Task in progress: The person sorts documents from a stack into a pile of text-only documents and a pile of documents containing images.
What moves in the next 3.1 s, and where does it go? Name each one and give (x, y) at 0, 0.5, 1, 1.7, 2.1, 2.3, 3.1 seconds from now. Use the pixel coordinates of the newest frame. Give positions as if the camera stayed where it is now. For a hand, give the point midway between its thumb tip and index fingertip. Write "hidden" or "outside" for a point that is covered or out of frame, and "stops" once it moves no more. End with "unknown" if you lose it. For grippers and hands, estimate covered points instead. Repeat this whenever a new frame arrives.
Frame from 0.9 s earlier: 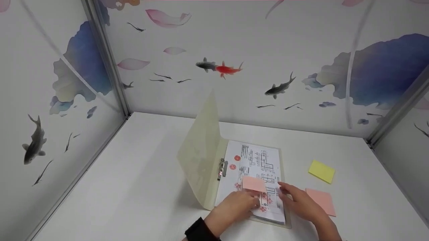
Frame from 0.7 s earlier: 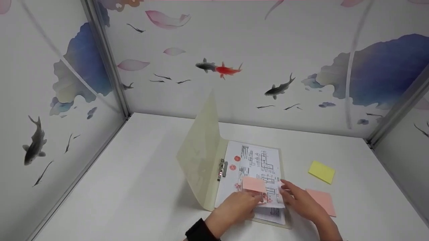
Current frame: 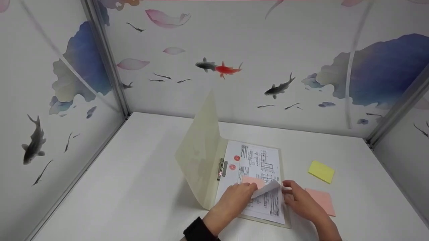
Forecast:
printed drawing sheet with red stamps and pink note: (252, 171) (251, 169) (245, 163) (212, 158) (209, 160) (207, 161) hidden
translucent pale yellow folder cover: (200, 152) (200, 152) (200, 152) (184, 140) (173, 141) (167, 144) hidden
left hand: (257, 192) (265, 189) (242, 169) (194, 160) (186, 165) (184, 171) unknown
right hand: (284, 189) (276, 201) (274, 203) stops

